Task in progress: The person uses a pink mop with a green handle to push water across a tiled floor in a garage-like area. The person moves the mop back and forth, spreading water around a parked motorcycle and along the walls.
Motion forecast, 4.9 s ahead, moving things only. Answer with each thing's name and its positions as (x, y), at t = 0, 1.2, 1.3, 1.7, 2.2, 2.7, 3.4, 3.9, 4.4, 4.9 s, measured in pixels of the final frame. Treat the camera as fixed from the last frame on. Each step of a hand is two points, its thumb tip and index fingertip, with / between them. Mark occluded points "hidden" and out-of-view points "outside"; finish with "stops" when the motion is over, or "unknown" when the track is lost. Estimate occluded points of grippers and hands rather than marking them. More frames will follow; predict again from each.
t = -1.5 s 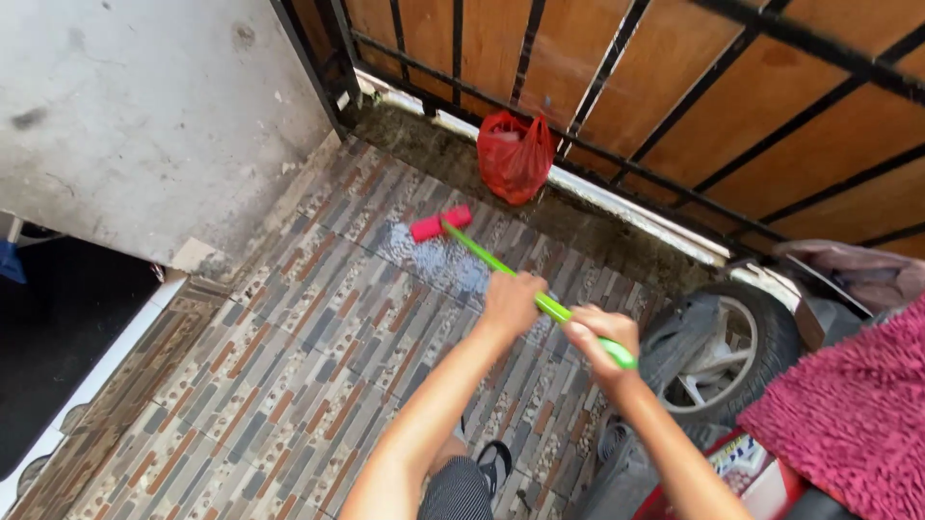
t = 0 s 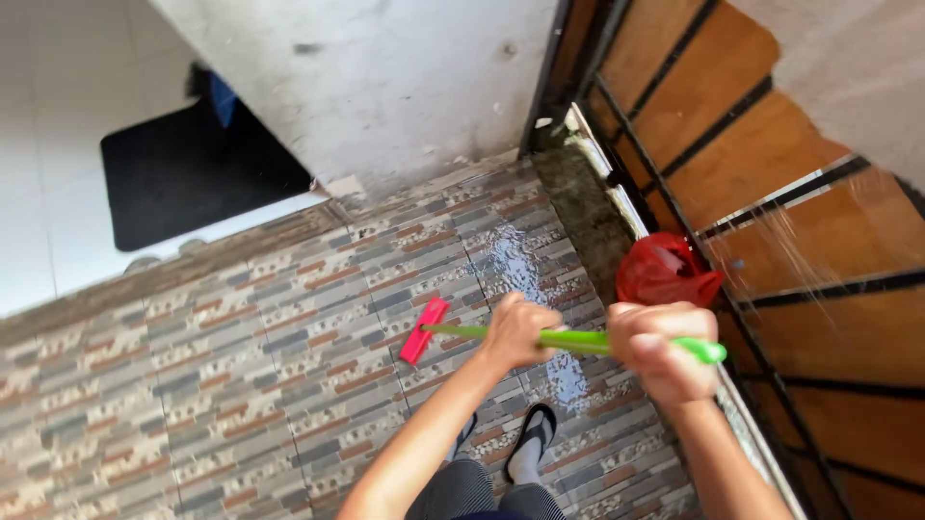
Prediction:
pink mop with green handle: (499, 335) (466, 318) (465, 334) (405, 328) (409, 319) (473, 305) (601, 258) (702, 263) (592, 280) (659, 237)
left hand: (553, 337)/(546, 337) (499, 331)/(492, 315) (515, 339)/(502, 338) (454, 337)/(447, 331) (454, 325)/(454, 329) (527, 324)/(527, 319) (611, 286)/(614, 276) (696, 295)/(697, 281) (601, 300)/(594, 292) (660, 267)/(667, 255)
right hand: (637, 353)/(649, 376) (554, 372)/(562, 391) (560, 381)/(583, 409) (474, 367)/(494, 391) (457, 361)/(473, 395) (553, 334)/(575, 381) (705, 295)/(699, 314) (872, 302)/(875, 338) (709, 313)/(714, 330) (815, 262)/(815, 288)

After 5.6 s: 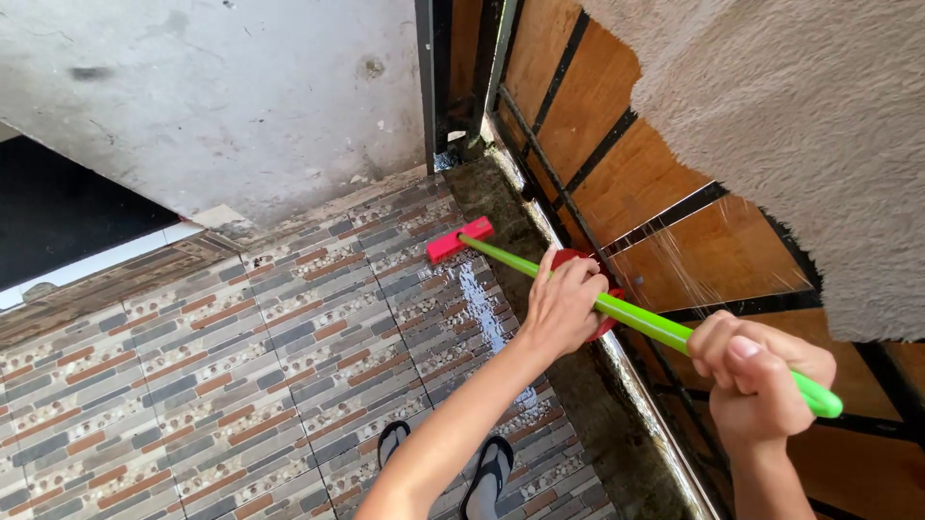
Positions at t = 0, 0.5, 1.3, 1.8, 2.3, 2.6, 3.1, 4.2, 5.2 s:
pink mop with green handle: (546, 276) (495, 267) (580, 308) (567, 262) (544, 202) (526, 263) (451, 313) outside outside
left hand: (600, 306)/(602, 292) (507, 300)/(521, 282) (601, 352)/(610, 330) (577, 310)/(588, 285) (557, 255)/(567, 237) (575, 307)/(583, 286) (495, 315)/(498, 300) outside outside
right hand: (735, 351)/(755, 390) (552, 335)/(548, 373) (689, 387)/(675, 426) (639, 329)/(624, 352) (600, 245)/(599, 280) (693, 286)/(706, 321) (576, 345)/(598, 369) outside outside

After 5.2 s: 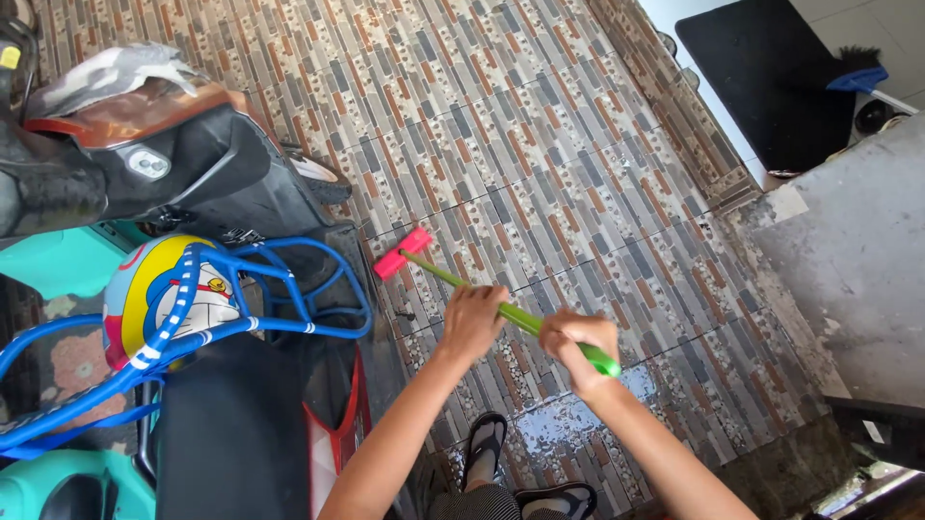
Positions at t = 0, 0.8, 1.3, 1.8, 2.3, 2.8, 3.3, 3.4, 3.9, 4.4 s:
pink mop with green handle: (468, 287) (428, 260) (519, 206) (575, 159) (608, 103) (581, 1) outside outside outside outside
left hand: (505, 309)/(502, 308) (454, 285)/(452, 275) (536, 236)/(535, 227) (581, 193)/(587, 189) (625, 149)/(629, 140) (615, 48)/(610, 45) (560, 33)/(563, 19) (585, 15)/(585, 17) (585, 32)/(587, 25) (626, 14)/(627, 19)
right hand: (550, 334)/(559, 367) (471, 316)/(495, 332) (592, 243)/(607, 263) (645, 195)/(643, 217) (702, 102)/(690, 134) outside outside outside outside/(599, 3) outside

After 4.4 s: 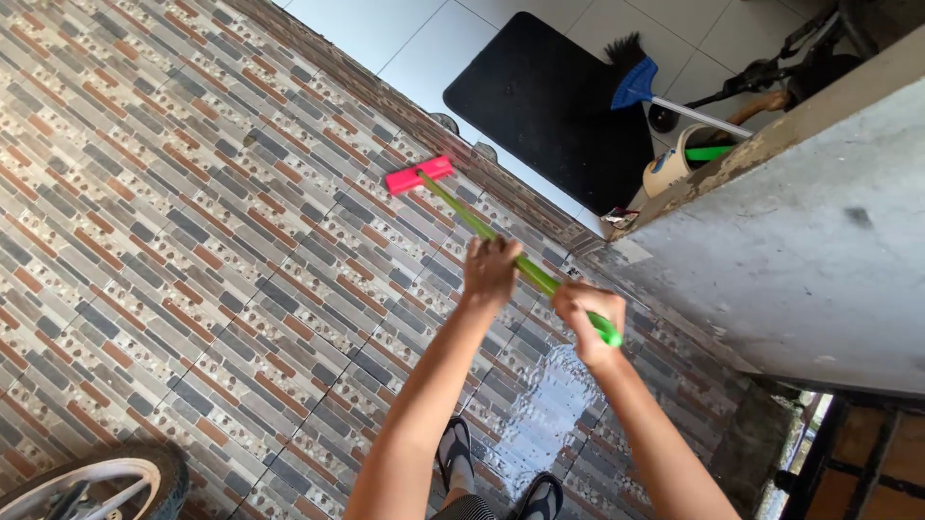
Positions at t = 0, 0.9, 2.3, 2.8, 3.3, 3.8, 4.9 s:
pink mop with green handle: (490, 237) (619, 385) (497, 382) (518, 272) (514, 229) (581, 193) (460, 12)
left hand: (518, 260)/(520, 262) (658, 405)/(657, 393) (557, 360)/(549, 347) (539, 254)/(526, 246) (527, 233)/(516, 221) (598, 196)/(587, 180) (502, 23)/(492, 17)
right hand: (570, 299)/(565, 328) (830, 512)/(802, 514) (677, 433)/(701, 449) (662, 252)/(675, 265) (626, 232)/(645, 246) (715, 179)/(737, 199) outside

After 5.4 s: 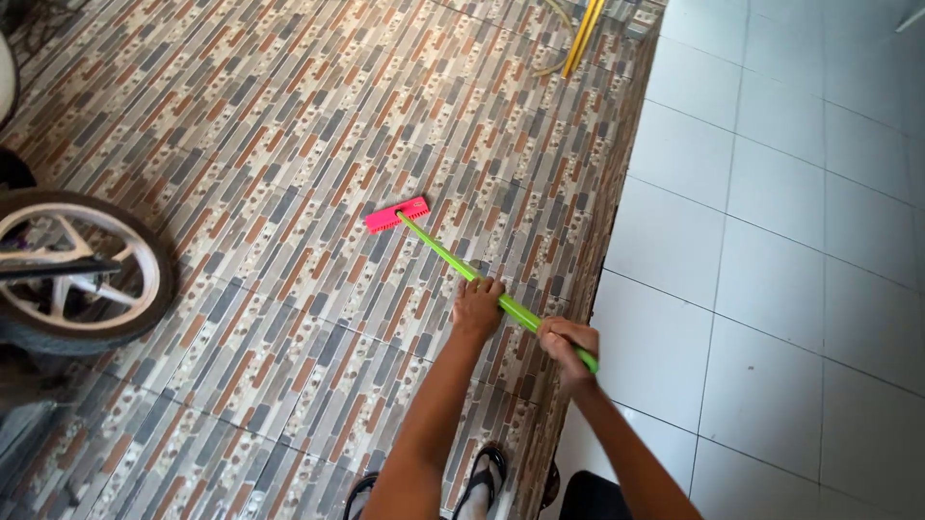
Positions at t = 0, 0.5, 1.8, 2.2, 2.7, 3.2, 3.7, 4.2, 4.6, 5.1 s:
pink mop with green handle: (473, 276) (456, 304) (362, 446) (245, 500) outside outside (415, 424) (351, 398) (464, 389) outside
left hand: (502, 308)/(501, 289) (498, 318)/(490, 305) (424, 412)/(417, 403) (317, 460)/(308, 450) outside outside (481, 385)/(472, 368) (402, 382)/(394, 374) (520, 350)/(516, 353) (271, 516)/(260, 510)
right hand: (549, 332)/(548, 351) (581, 309)/(591, 331) (499, 450)/(520, 453) (351, 505)/(387, 500) outside outside (561, 363)/(582, 382) (482, 390)/(495, 400) (635, 341)/(645, 349) outside

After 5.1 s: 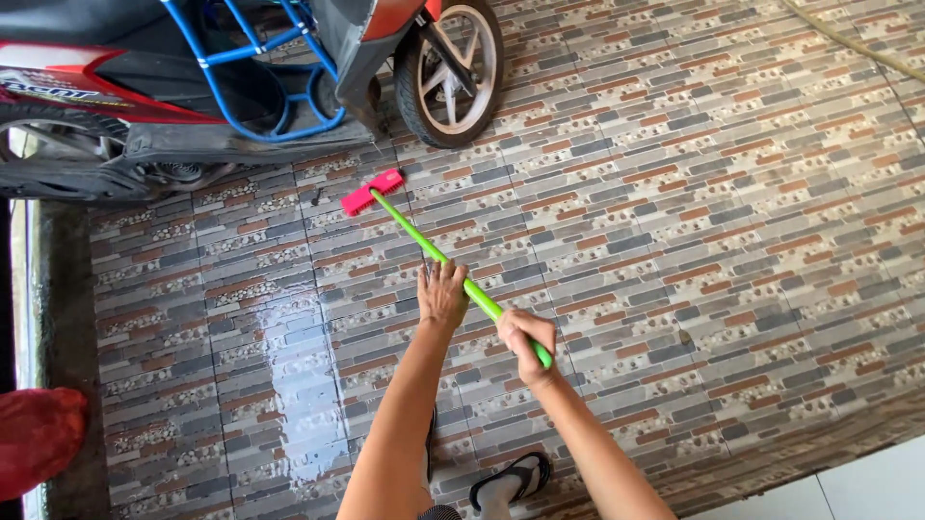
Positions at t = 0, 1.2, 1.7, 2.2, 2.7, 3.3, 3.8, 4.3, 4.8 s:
pink mop with green handle: (441, 259) (390, 214) (392, 197) (379, 215) (290, 205) (268, 215) (245, 227) (240, 281) (262, 286)
left hand: (465, 287)/(463, 276) (422, 271)/(428, 242) (433, 245)/(432, 229) (421, 262)/(426, 247) (340, 241)/(337, 230) (327, 254)/(324, 240) (308, 259)/(304, 249) (338, 303)/(332, 295) (358, 301)/(346, 290)
right hand: (509, 327)/(513, 349) (394, 284)/(392, 305) (404, 260)/(408, 284) (383, 286)/(395, 310) (303, 245)/(318, 269) (263, 242)/(279, 266) (243, 250)/(260, 272) (246, 280)/(269, 309) (274, 257)/(314, 284)

